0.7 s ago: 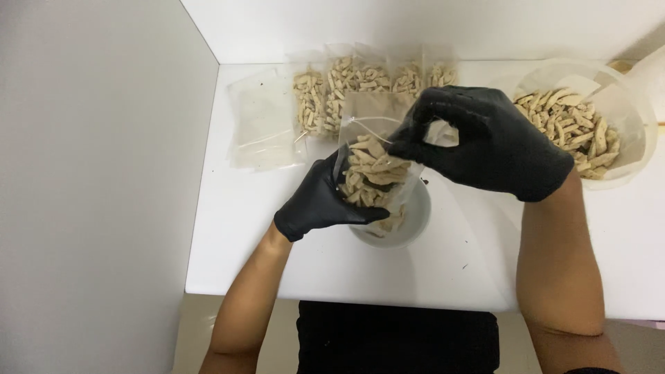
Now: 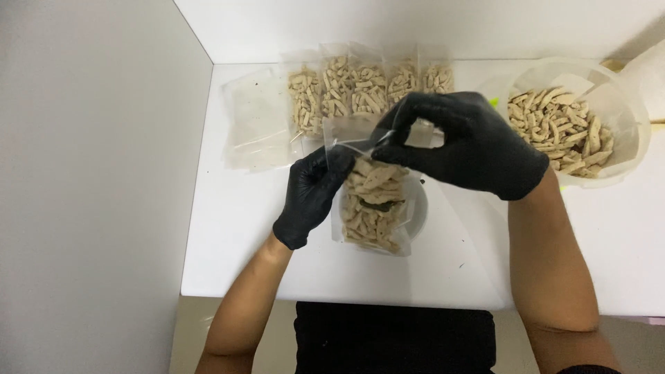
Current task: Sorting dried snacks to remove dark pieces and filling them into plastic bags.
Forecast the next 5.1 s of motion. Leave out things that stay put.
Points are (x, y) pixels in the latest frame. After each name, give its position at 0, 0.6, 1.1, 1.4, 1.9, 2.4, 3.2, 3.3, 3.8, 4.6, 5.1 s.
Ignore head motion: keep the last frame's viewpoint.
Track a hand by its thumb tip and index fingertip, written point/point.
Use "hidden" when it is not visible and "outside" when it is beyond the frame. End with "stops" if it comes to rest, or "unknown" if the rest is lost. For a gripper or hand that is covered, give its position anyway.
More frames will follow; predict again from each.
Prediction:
clear zip bag of dried snacks: (374, 189) (387, 176) (387, 177) (384, 175) (383, 175) (379, 173) (380, 176) (379, 176) (382, 176) (386, 179) (378, 180)
left hand: (347, 159)/(359, 146) (366, 147)/(379, 133) (411, 188)/(399, 149) (408, 178)/(392, 143) (403, 174)/(384, 149) (401, 174)/(385, 152) (354, 140)/(356, 138) (355, 137)/(350, 139) (357, 134)/(356, 136) (367, 138)/(362, 136) (363, 142)/(355, 136)
right hand: (376, 158)/(390, 144) (415, 162)/(408, 154) (394, 157)/(383, 132) (402, 145)/(407, 138) (400, 150)/(398, 142) (396, 159)/(399, 141) (405, 138)/(411, 106) (400, 142)/(411, 146) (397, 132)/(408, 136) (396, 133)/(412, 138) (395, 142)/(404, 141)

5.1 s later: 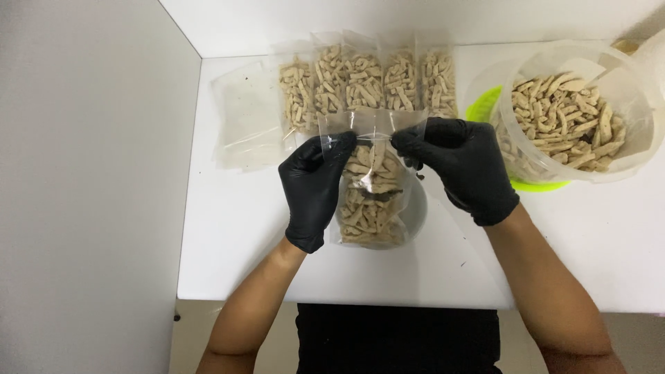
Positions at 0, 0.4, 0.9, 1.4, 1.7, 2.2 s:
clear zip bag of dried snacks: (372, 181) (374, 194) (370, 193) (371, 194) (371, 193) (344, 141)
left hand: (355, 141)/(347, 134) (374, 149)/(367, 147) (365, 149)/(358, 146) (360, 146)/(358, 147) (367, 146)/(357, 147) (384, 167)/(336, 109)
right hand: (389, 141)/(398, 139) (372, 153)/(385, 146) (389, 154)/(399, 150) (397, 144)/(409, 150) (395, 152)/(405, 153) (436, 87)/(430, 83)

